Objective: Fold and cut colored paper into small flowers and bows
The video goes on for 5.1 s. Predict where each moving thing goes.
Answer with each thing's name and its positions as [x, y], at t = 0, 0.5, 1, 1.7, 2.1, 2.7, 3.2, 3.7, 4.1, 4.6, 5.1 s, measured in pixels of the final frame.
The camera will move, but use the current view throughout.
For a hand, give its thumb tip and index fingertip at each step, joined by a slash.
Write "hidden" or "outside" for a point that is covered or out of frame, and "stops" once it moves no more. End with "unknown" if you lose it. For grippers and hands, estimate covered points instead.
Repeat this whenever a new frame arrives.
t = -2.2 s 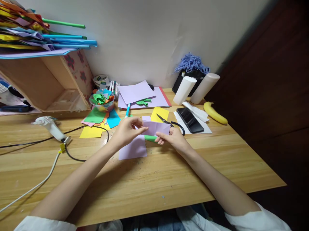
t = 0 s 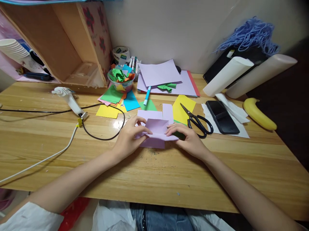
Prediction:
lavender origami paper square: [158, 131] [158, 131] [160, 131] [158, 130] [161, 133] [157, 132] [160, 137] [157, 138] [160, 132] [161, 135] [157, 139]
left hand: [147, 135]/[152, 134] [154, 139]/[147, 119] [155, 134]/[156, 138] [149, 127]/[155, 142] [160, 138]/[159, 139] [159, 136]/[159, 139] [154, 130]/[159, 141] [151, 126]/[153, 136] [157, 133]/[156, 136] [154, 131]/[151, 138] [152, 130]/[150, 137]
right hand: [170, 137]/[168, 137] [171, 133]/[172, 133] [167, 140]/[162, 139] [165, 141]/[161, 138] [163, 140]/[163, 138] [164, 140]/[158, 133] [161, 142]/[154, 136] [165, 143]/[156, 143] [168, 134]/[167, 132] [164, 139]/[158, 135] [159, 141]/[153, 136]

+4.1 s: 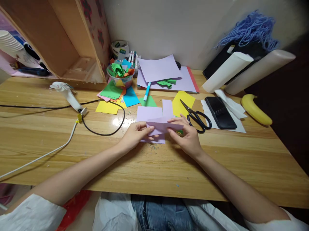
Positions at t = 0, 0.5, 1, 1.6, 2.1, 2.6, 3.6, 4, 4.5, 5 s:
lavender origami paper square: [160, 127] [161, 130] [157, 133] [157, 131] [157, 136] [155, 133] [156, 129] [156, 130] [154, 132] [156, 130]
left hand: [157, 127]/[156, 130] [155, 126]/[151, 133] [152, 125]/[150, 132] [151, 121]/[150, 131] [159, 132]/[155, 131] [151, 125]/[152, 124] [155, 126]/[156, 134] [158, 133]/[161, 138] [157, 130]/[154, 136] [159, 133]/[156, 139]
right hand: [168, 129]/[167, 127] [164, 133]/[158, 130] [159, 136]/[153, 131] [162, 138]/[159, 133] [163, 135]/[163, 133] [162, 134]/[158, 129] [164, 131]/[162, 130] [161, 134]/[165, 134] [158, 138]/[160, 134] [163, 129]/[164, 131]

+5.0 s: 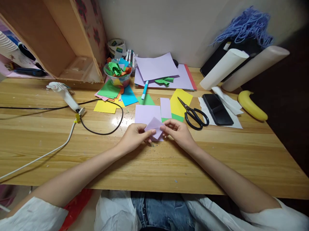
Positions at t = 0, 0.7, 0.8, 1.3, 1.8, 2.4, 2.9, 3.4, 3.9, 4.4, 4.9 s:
lavender origami paper square: [154, 128] [152, 125] [152, 125] [150, 124] [153, 125] [157, 135] [157, 133] [154, 134] [158, 134] [160, 139] [160, 133]
left hand: [157, 130]/[155, 137] [157, 129]/[153, 129] [157, 131]/[154, 128] [156, 129]/[152, 127] [154, 131]/[156, 127] [158, 134]/[152, 138] [155, 130]/[155, 131] [154, 127]/[153, 131] [155, 130]/[156, 132] [157, 135]/[160, 136] [160, 135]/[157, 132]
right hand: [160, 127]/[162, 129] [159, 131]/[159, 136] [158, 133]/[158, 136] [162, 131]/[159, 130] [161, 130]/[160, 127] [160, 130]/[160, 130] [162, 129]/[159, 121] [161, 130]/[159, 131] [164, 130]/[163, 129] [164, 138]/[163, 135] [173, 136]/[169, 135]

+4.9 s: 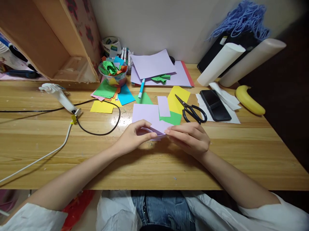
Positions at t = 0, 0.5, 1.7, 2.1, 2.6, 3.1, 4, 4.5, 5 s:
lavender origami paper square: [157, 132] [154, 121] [156, 127] [158, 127] [155, 129] [153, 135] [152, 132] [155, 136] [156, 136]
left hand: [157, 134]/[154, 131] [156, 133]/[157, 128] [154, 134]/[150, 134] [151, 133]/[155, 135] [155, 133]/[150, 119] [158, 141]/[156, 126] [155, 134]/[153, 131] [157, 136]/[150, 138] [157, 132]/[159, 137]
right hand: [170, 134]/[166, 134] [164, 132]/[162, 114] [161, 135]/[164, 134] [164, 135]/[162, 136] [157, 131]/[162, 134] [155, 133]/[156, 134] [160, 128]/[161, 137] [159, 129]/[158, 130] [160, 128]/[156, 128]

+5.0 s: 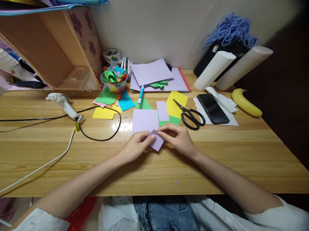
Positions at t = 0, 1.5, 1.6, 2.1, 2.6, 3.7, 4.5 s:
lavender origami paper square: [155, 141] [156, 141] [155, 142] [156, 144] [153, 136] [156, 134] [158, 137]
left hand: [157, 137]/[159, 142] [154, 140]/[155, 141] [155, 140]/[154, 142] [154, 139]/[154, 142] [151, 132]/[152, 128] [158, 146]/[161, 124] [157, 141]/[164, 128]
right hand: [159, 133]/[156, 132] [159, 138]/[158, 140] [158, 139]/[158, 141] [159, 137]/[158, 137] [157, 135]/[156, 137] [159, 131]/[166, 136] [160, 137]/[165, 141]

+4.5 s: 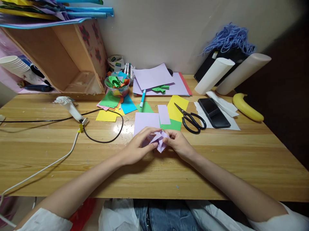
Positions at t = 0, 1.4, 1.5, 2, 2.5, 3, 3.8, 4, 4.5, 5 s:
lavender origami paper square: [160, 140] [155, 133] [154, 134] [151, 138] [159, 132] [158, 133] [156, 133] [156, 134] [150, 131] [147, 132]
left hand: [158, 144]/[165, 131] [149, 130]/[152, 130] [149, 129]/[152, 130] [148, 129]/[146, 119] [155, 140]/[160, 130] [154, 138]/[159, 134] [153, 137]/[157, 138] [153, 137]/[157, 137] [148, 135]/[151, 133] [141, 125]/[143, 126]
right hand: [162, 140]/[166, 144] [164, 130]/[163, 132] [163, 132]/[161, 131] [158, 142]/[153, 138] [159, 137]/[155, 133] [158, 139]/[153, 133] [162, 140]/[158, 133] [163, 136]/[158, 131] [157, 129]/[151, 127] [153, 135]/[157, 132]

